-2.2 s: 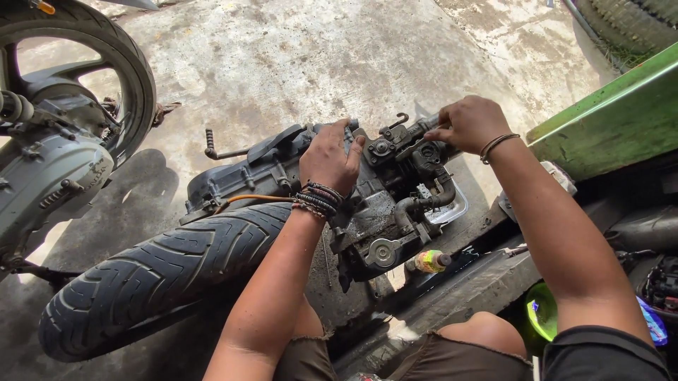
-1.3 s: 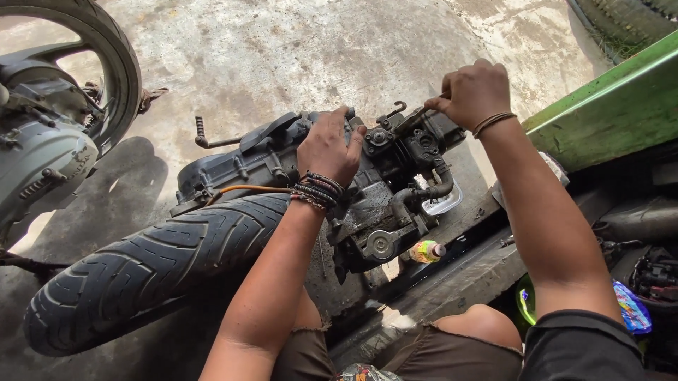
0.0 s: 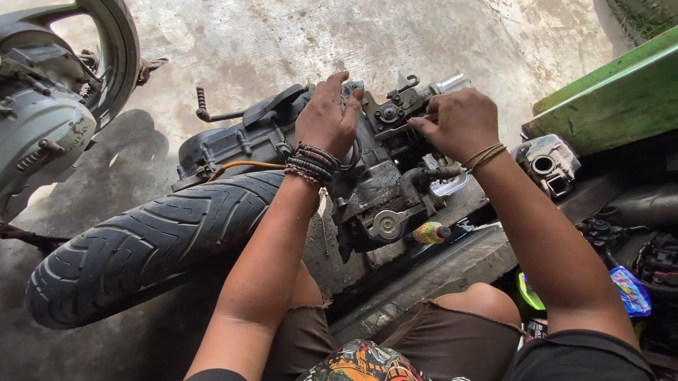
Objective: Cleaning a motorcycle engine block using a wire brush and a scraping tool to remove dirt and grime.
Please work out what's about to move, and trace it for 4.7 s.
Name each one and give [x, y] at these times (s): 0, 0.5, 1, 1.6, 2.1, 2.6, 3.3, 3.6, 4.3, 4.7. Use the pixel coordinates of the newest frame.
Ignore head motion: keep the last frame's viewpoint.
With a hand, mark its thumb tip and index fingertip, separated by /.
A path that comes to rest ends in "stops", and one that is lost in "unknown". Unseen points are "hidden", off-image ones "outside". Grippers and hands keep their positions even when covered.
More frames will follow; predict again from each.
thin scraping tool: [400, 129] [416, 132] [389, 168] [401, 158] [379, 162] [377, 166] [375, 167] [374, 168] [368, 177] [379, 159]
left hand: [359, 89]/[346, 74] [359, 98]/[347, 76] [360, 93]/[348, 76] [357, 97]/[347, 79] [338, 84]/[335, 71] [341, 85]/[337, 69] [355, 93]/[346, 77] [358, 107]/[348, 92] [364, 120]/[354, 101] [360, 128]/[357, 110]
right hand: [408, 124]/[432, 123] [420, 122]/[453, 116] [391, 159]/[407, 143] [398, 147]/[422, 125] [380, 166]/[405, 156] [386, 156]/[428, 161] [377, 165]/[404, 159] [379, 164]/[411, 164] [383, 169]/[389, 176] [380, 157]/[406, 149]

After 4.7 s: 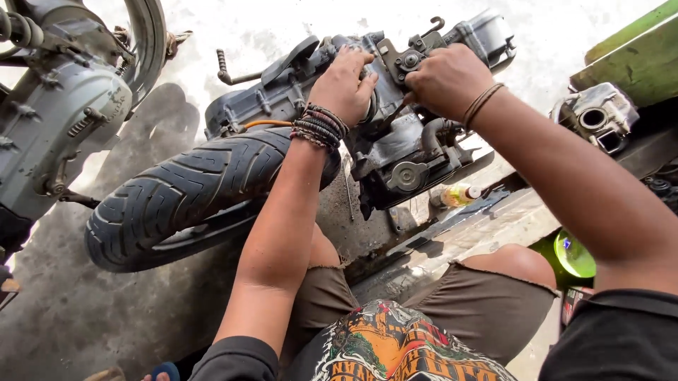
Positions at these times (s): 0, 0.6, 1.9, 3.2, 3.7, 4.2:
thin scraping tool: [398, 111] [400, 121] [403, 112] [378, 155] [392, 152] [532, 226]
left hand: [376, 77]/[374, 59] [374, 76]/[371, 59] [381, 64]/[389, 49] [382, 77]/[397, 68] [390, 79]/[404, 70] [528, 244]/[542, 235]
right hand: [399, 109]/[427, 99] [406, 108]/[440, 111] [409, 98]/[438, 90] [390, 142]/[412, 136] [399, 138]/[426, 131] [548, 246]/[547, 238]

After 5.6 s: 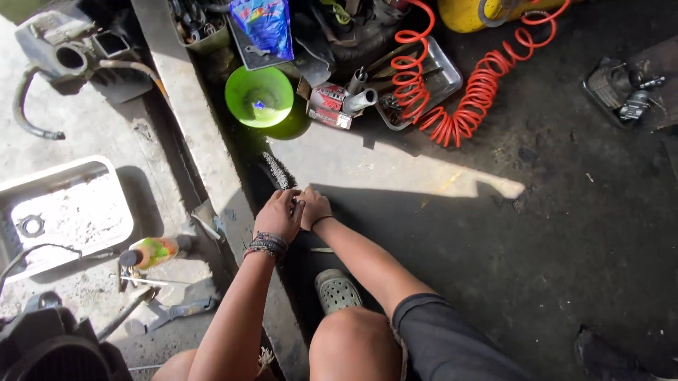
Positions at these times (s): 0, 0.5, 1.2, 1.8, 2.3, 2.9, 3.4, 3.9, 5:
wire brush with red handle: [288, 188] [285, 190] [261, 212] outside outside outside outside outside outside
left hand: [303, 202]/[299, 195] [291, 196]/[290, 190] [227, 244]/[222, 229] outside outside outside outside outside outside
right hand: [297, 206]/[297, 198] [284, 222]/[293, 216] [298, 243]/[295, 235] outside outside outside outside outside outside

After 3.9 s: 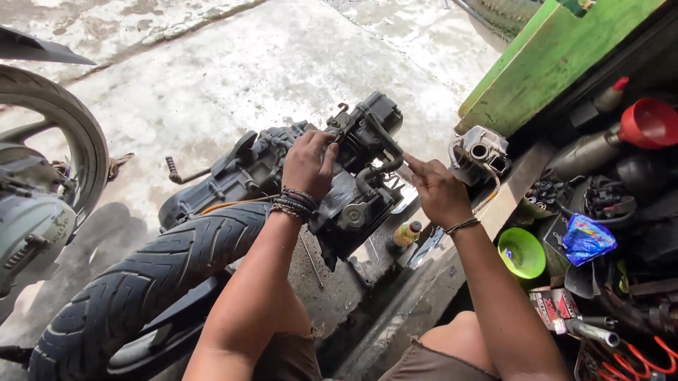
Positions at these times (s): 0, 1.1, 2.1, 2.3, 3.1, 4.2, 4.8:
wire brush with red handle: [394, 146] [435, 158] [450, 174] [455, 168] [442, 171] [396, 142] [384, 126]
left hand: [334, 144]/[334, 137] [341, 147]/[333, 147] [363, 138]/[376, 130] [358, 148]/[372, 132] [361, 152]/[368, 131] [338, 153]/[332, 132] [341, 157]/[331, 131]
right hand: [414, 177]/[404, 158] [453, 189]/[446, 161] [463, 205]/[460, 179] [467, 201]/[465, 177] [457, 202]/[454, 178] [422, 170]/[412, 156] [405, 151]/[395, 138]

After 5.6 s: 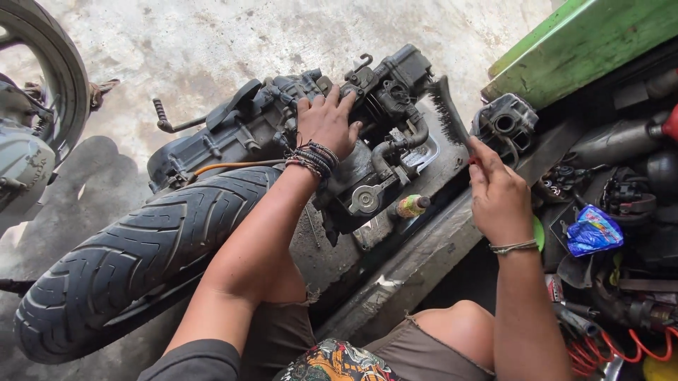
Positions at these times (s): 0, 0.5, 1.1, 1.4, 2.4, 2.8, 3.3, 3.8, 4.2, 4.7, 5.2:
wire brush with red handle: [459, 125] [489, 150] [486, 152] [485, 149] [467, 145] [471, 142] [466, 145] [473, 143] outside outside outside
left hand: [360, 124]/[354, 91] [395, 99]/[388, 88] [394, 81]/[390, 70] [389, 86]/[380, 80] [389, 83]/[380, 70] [382, 103]/[386, 96] [380, 109]/[387, 95] [400, 117]/[410, 95] [592, 232]/[610, 199] outside outside
right hand: [475, 167]/[473, 138] [500, 186]/[501, 163] [495, 189]/[496, 163] [494, 188]/[494, 161] [482, 180]/[478, 156] [483, 178]/[481, 154] [479, 181]/[477, 157] [479, 180]/[482, 158] [654, 280]/[675, 262] outside outside

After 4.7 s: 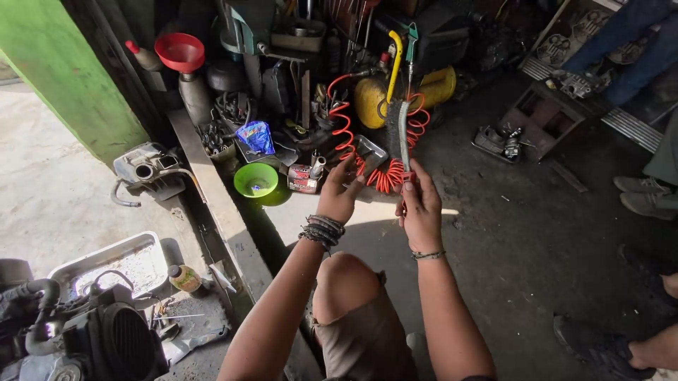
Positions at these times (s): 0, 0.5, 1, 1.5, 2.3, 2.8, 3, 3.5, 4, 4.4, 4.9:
wire brush with red handle: [404, 150] [449, 179] [455, 182] [450, 187] [252, 160] [291, 167] [301, 165] [314, 169] [122, 232] outside [22, 280]
left hand: [362, 179]/[354, 155] [406, 190]/[399, 166] [414, 192]/[408, 168] [408, 193]/[402, 168] [225, 206]/[208, 185] [259, 198]/[247, 176] [278, 190]/[266, 168] [291, 191]/[281, 169] [37, 293]/[10, 279] outside outside
right hand: [409, 183]/[414, 163] [453, 206]/[458, 185] [460, 211]/[465, 190] [455, 217]/[459, 195] [279, 195]/[273, 172] [313, 198]/[309, 177] [321, 197]/[318, 176] [332, 201]/[328, 179] [169, 238]/[143, 229] [31, 281]/outside [53, 274]/[70, 258]

